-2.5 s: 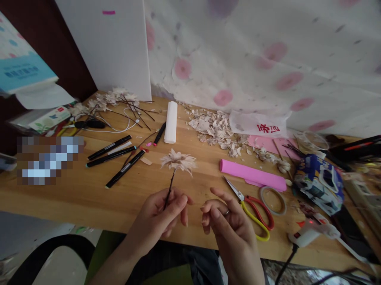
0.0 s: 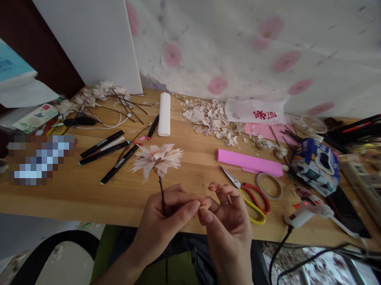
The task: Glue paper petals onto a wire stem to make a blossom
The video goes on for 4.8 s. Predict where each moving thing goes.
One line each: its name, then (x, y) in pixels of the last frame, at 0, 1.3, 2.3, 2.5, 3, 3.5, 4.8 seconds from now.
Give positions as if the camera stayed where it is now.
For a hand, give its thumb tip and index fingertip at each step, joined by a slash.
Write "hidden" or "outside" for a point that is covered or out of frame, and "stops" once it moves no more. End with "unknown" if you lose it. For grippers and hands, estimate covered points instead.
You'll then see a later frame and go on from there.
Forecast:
pale pink paper flower on a dark stem: (159, 172) (154, 182) (131, 193) (151, 184) (142, 170) (133, 168) (148, 205)
small thin strip of tape: (202, 203) (198, 199) (197, 201) (198, 202) (192, 205) (213, 193) (198, 199)
left hand: (201, 200)/(206, 204) (197, 207)/(202, 197) (186, 203)/(197, 204) (190, 202)/(195, 196) (181, 193)/(178, 209) (166, 181)/(158, 218) (184, 201)/(192, 204)
right hand: (201, 208)/(221, 191) (201, 201)/(219, 188) (204, 202)/(225, 195) (202, 207)/(225, 199) (196, 210)/(219, 199) (206, 206)/(211, 188) (200, 209)/(201, 207)

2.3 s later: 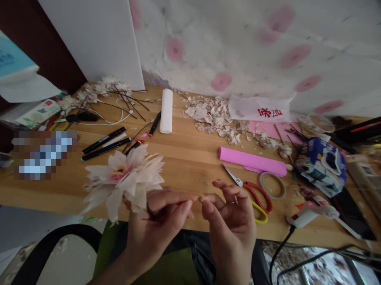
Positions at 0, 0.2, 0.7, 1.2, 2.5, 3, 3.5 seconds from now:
pale pink paper flower on a dark stem: (132, 190) (153, 181) (144, 166) (135, 165) (149, 202) (143, 172) (144, 160)
small thin strip of tape: (199, 199) (200, 200) (194, 203) (216, 192) (200, 197) (195, 195) (191, 196)
left hand: (187, 200)/(199, 203) (192, 200)/(197, 194) (183, 191)/(179, 207) (168, 178)/(159, 216) (186, 198)/(193, 202) (187, 191)/(194, 198) (189, 191)/(185, 202)
right hand: (206, 201)/(228, 193) (204, 205)/(227, 198) (198, 208)/(221, 198) (208, 204)/(214, 186) (202, 207)/(203, 206) (213, 197)/(209, 201) (208, 199)/(201, 200)

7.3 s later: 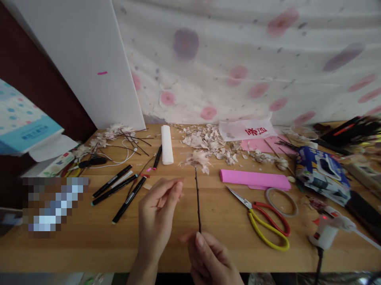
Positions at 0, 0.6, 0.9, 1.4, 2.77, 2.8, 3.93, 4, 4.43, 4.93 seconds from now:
pale pink paper flower on a dark stem: (196, 169) (189, 173) (188, 175) (193, 172) (187, 176) (185, 175) (206, 163) (205, 163) (199, 165) (193, 167)
left hand: (181, 182)/(186, 181) (186, 174)/(192, 176) (186, 176)/(193, 180) (175, 181)/(180, 190) (179, 186)/(184, 186) (179, 186)/(184, 185) (128, 195)/(146, 203) (124, 196)/(145, 205) (161, 214)/(150, 206) (164, 209)/(162, 175)
right hand: (196, 233)/(176, 243) (193, 241)/(176, 258) (194, 245)/(175, 259) (197, 241)/(177, 256) (194, 240)/(180, 249) (194, 240)/(180, 249) (207, 221)/(199, 222) (206, 223)/(198, 224) (203, 223)/(195, 226) (201, 226)/(192, 231)

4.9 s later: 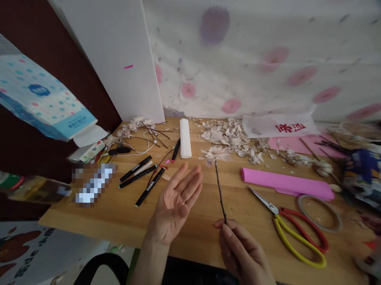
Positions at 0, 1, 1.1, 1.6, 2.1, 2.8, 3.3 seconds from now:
pale pink paper flower on a dark stem: (215, 163) (189, 178) stops
left hand: (189, 202)/(185, 169) (194, 179)/(195, 177) (193, 179)/(193, 179) (193, 178)/(192, 177) (194, 177)/(190, 176) (194, 180)/(192, 176) (191, 181)/(189, 180)
right hand: (224, 224)/(212, 227) (208, 236)/(197, 247) (208, 235)/(197, 250) (207, 234)/(200, 243) (212, 235)/(208, 237) (216, 240)/(213, 242) (213, 241)/(205, 259)

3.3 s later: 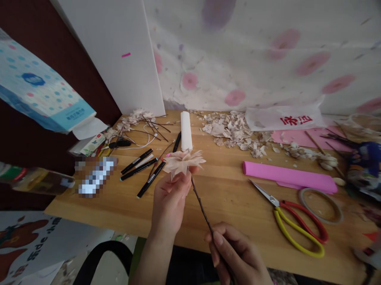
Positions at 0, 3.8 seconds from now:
pale pink paper flower on a dark stem: (188, 170) (201, 163)
left hand: (191, 172)/(189, 172) (181, 194)/(183, 222)
right hand: (213, 231)/(205, 248) (222, 231)/(207, 237)

